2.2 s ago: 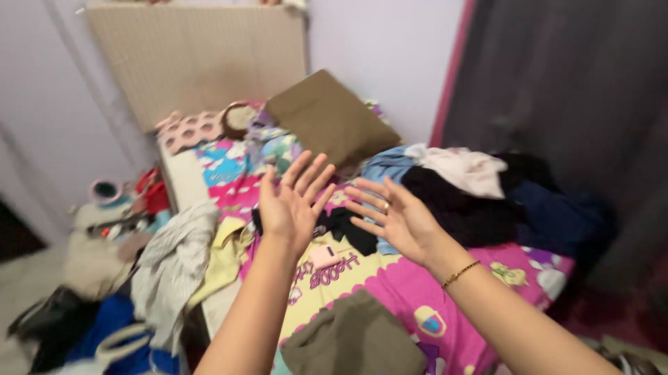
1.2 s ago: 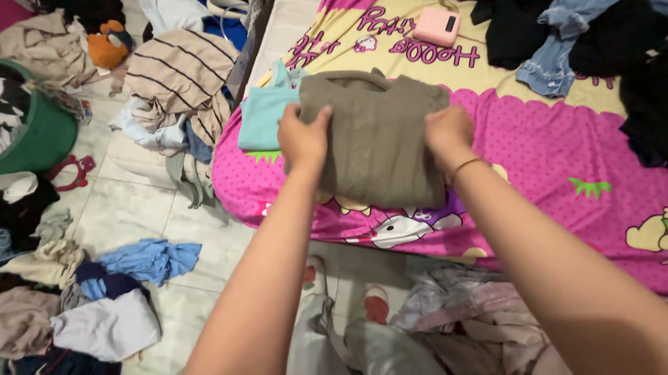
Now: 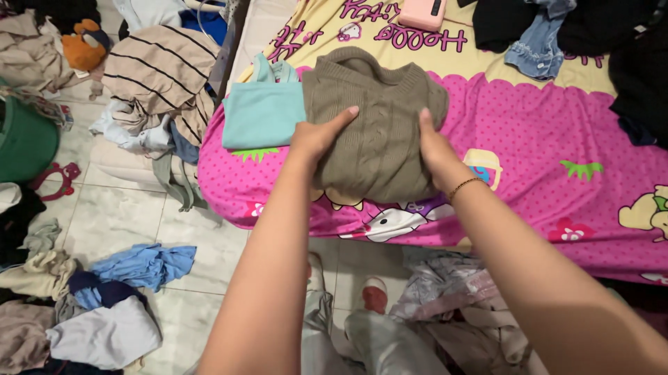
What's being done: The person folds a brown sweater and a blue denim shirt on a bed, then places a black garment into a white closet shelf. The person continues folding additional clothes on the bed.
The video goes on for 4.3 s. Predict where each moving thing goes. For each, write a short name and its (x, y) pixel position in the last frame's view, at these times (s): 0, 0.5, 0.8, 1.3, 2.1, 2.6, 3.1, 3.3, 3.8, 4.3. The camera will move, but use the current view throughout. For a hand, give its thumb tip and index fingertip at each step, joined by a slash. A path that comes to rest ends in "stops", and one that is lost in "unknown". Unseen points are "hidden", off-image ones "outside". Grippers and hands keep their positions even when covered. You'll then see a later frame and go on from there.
olive-brown knit sweater: (374, 127) (362, 126) (350, 110) (322, 109) (306, 109) (316, 108) stops
blue denim shirt with lace collar: (541, 40) (541, 40) (541, 40) (541, 40) (541, 40) (541, 40) (541, 40) (541, 40) (541, 40) outside
left hand: (353, 114)/(325, 125) (339, 114)/(319, 115) (321, 95)/(308, 92) (294, 101)/(248, 101) (310, 93)/(310, 59) (275, 99)/(267, 52) outside outside outside outside
right hand: (422, 114)/(414, 132) (401, 116)/(392, 134) (392, 103)/(385, 125) (357, 111)/(360, 130) (323, 108)/(343, 74) (386, 102)/(406, 72) (555, 11)/outside outside outside outside

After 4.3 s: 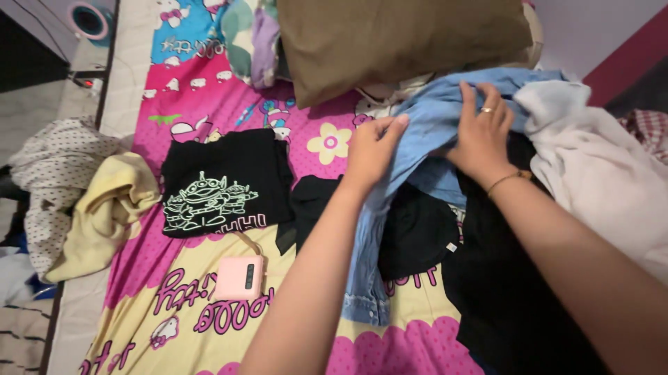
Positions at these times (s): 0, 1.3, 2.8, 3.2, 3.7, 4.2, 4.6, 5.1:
blue denim shirt with lace collar: (428, 130) (329, 290) (238, 322) (189, 345) (175, 325) outside outside outside
left hand: (405, 121)/(396, 139) (322, 211)/(310, 182) (56, 166)/(98, 158) outside/(17, 226) outside (150, 312)/(206, 269) outside/(75, 246) outside
right hand: (440, 146)/(463, 87) (335, 289)/(368, 201) (262, 273)/(252, 206) (284, 239)/(280, 220) (331, 260)/(308, 226) outside/(192, 308) (140, 298)/(97, 236) (267, 52)/outside

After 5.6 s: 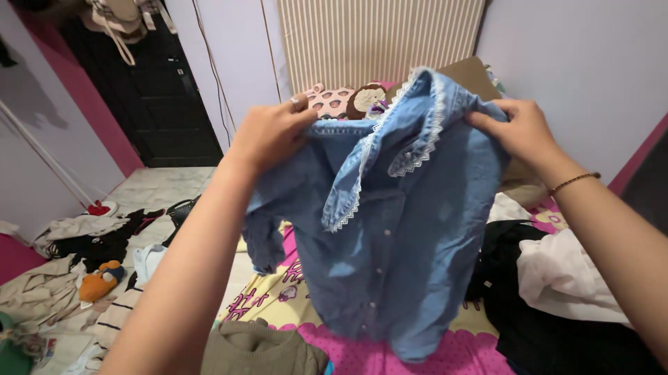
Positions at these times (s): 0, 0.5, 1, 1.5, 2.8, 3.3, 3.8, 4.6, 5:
blue denim shirt with lace collar: (386, 214) (379, 195) (396, 197) (400, 205) (412, 212) (489, 154) (487, 164) (498, 145) (378, 219)
left hand: (313, 139)/(316, 111) (299, 96)/(290, 100) (322, 138)/(322, 118) (311, 114)/(313, 111) (343, 127)/(342, 121) (400, 70)/(397, 69) (376, 76)/(373, 81) (390, 57)/(396, 52) (306, 156)/(309, 149)
right hand: (470, 118)/(475, 115) (488, 97)/(477, 104) (505, 90)/(498, 98) (503, 98)/(495, 105) (526, 144)/(519, 133) (646, 85)/(629, 81) (628, 90)/(609, 91) (650, 64)/(649, 51) (404, 265)/(402, 252)

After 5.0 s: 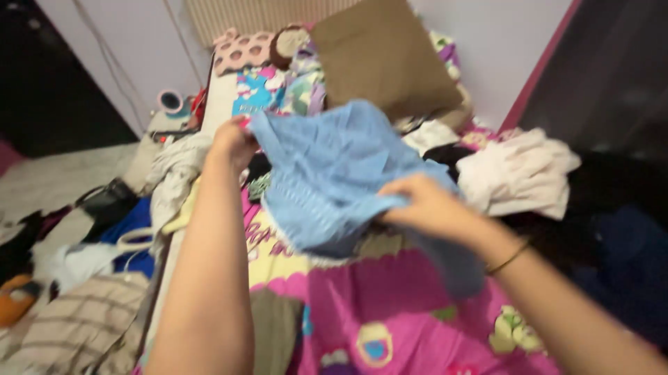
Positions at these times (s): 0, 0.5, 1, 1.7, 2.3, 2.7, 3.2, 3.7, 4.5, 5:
blue denim shirt with lace collar: (344, 177) (347, 264) (340, 263) (353, 230) (348, 235) (352, 232) (358, 247) (351, 250) (340, 235) (349, 250)
left hand: (252, 123)/(254, 115) (322, 360)/(319, 318) (279, 313)/(276, 305) (317, 221)/(308, 217) (276, 271)/(272, 275) (286, 259)/(278, 257) (294, 274)/(281, 285) (278, 237)/(263, 233) (296, 270)/(303, 253) (309, 302)/(322, 284)
right hand: (383, 217)/(378, 205) (320, 349)/(316, 321) (414, 305)/(414, 293) (372, 310)/(362, 264) (448, 249)/(436, 237) (443, 237)/(436, 234) (459, 237)/(458, 251) (395, 218)/(398, 202) (363, 158)/(353, 157) (436, 202)/(428, 200)

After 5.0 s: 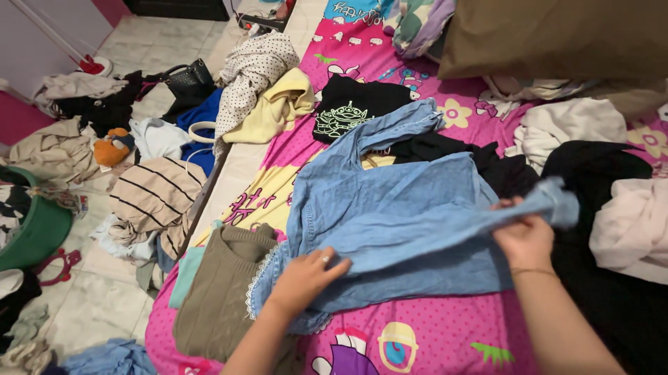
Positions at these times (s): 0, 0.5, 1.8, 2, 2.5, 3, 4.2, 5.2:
blue denim shirt with lace collar: (391, 229) (397, 232) (400, 231) (395, 228) (397, 227) (397, 225) (397, 239) (399, 263)
left hand: (326, 276)/(346, 263) (338, 296)/(346, 276) (384, 242)/(381, 238) (347, 189)/(332, 162) (333, 161)/(324, 151) (330, 140)/(328, 146) (370, 222)/(359, 208) (345, 239)/(340, 220)
right hand: (531, 205)/(521, 198) (585, 232)/(555, 228) (493, 224)/(515, 200) (438, 192)/(429, 169) (426, 175)/(419, 158) (446, 170)/(443, 164) (373, 187)/(369, 185) (497, 243)/(531, 259)

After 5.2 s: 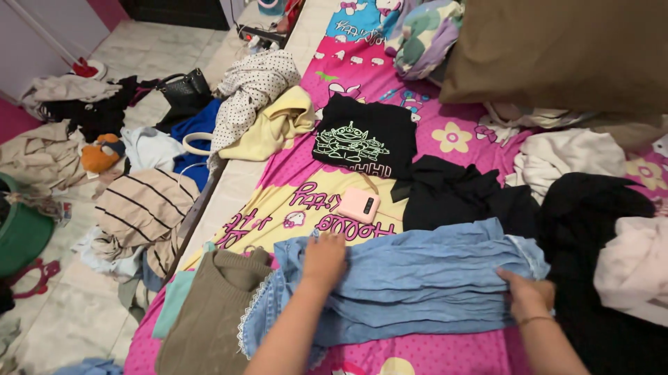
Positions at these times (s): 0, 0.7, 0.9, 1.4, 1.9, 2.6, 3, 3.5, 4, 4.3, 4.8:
blue denim shirt with lace collar: (402, 286) (386, 283) (376, 279) (346, 289) (353, 274) (407, 254) (407, 257) (278, 311) (289, 305) (288, 295) (260, 279)
left hand: (348, 259)/(344, 239) (469, 279)/(467, 252) (456, 287)/(449, 245) (312, 308)/(315, 280) (323, 269)/(282, 258) (330, 314)/(313, 257) (301, 290)/(296, 270) (199, 292)/(246, 291) (243, 289)/(242, 305) (245, 282)/(196, 302) (221, 254)/(230, 256)
right hand: (502, 269)/(534, 287) (493, 276)/(489, 265) (464, 284)/(475, 263) (357, 337)/(346, 292) (333, 309)/(323, 281) (422, 254)/(422, 227) (433, 244)/(423, 228) (303, 283)/(304, 285) (291, 295)/(340, 261) (293, 292)/(349, 265) (271, 267)/(276, 270)

